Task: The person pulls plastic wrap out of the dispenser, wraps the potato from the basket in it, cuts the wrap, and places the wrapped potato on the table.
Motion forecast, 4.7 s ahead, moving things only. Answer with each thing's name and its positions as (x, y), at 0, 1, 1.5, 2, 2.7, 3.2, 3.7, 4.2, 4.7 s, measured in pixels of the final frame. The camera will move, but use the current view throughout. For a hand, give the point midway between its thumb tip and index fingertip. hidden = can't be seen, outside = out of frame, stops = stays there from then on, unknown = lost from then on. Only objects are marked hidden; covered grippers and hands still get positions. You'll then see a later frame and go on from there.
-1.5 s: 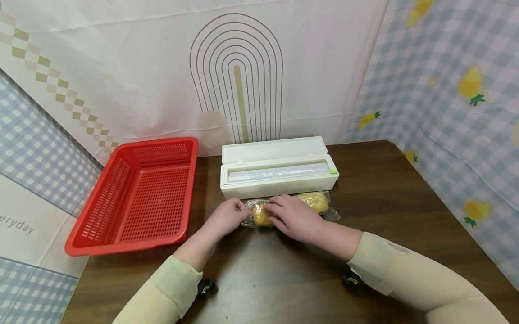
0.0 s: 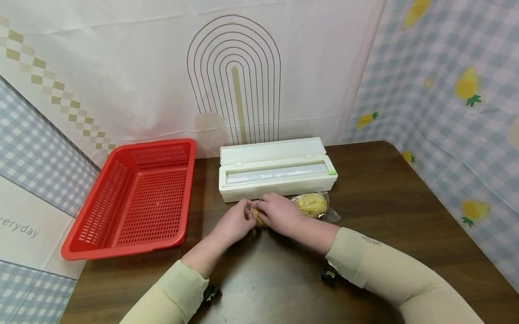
yellow potatoes in clear plastic wrap: (294, 209) (296, 210) (303, 211) (306, 211) stops
left hand: (256, 213) (290, 193) (318, 189) (325, 200) (326, 201) (328, 197) (330, 195) (330, 198) (321, 198)
right hand: (260, 211) (333, 200) (337, 210) (333, 220) (337, 220) (339, 217) (336, 207) (334, 216) (336, 217)

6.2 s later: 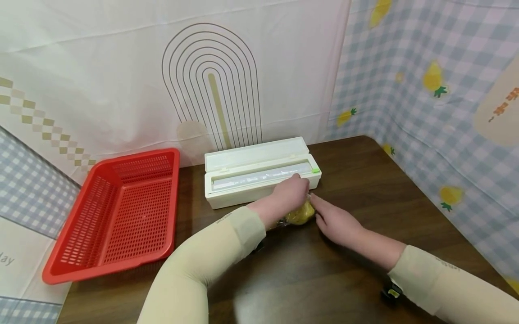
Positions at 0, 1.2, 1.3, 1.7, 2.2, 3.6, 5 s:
left hand: (306, 195) (308, 208) (308, 207) (307, 208) (307, 208) (314, 213) (314, 203)

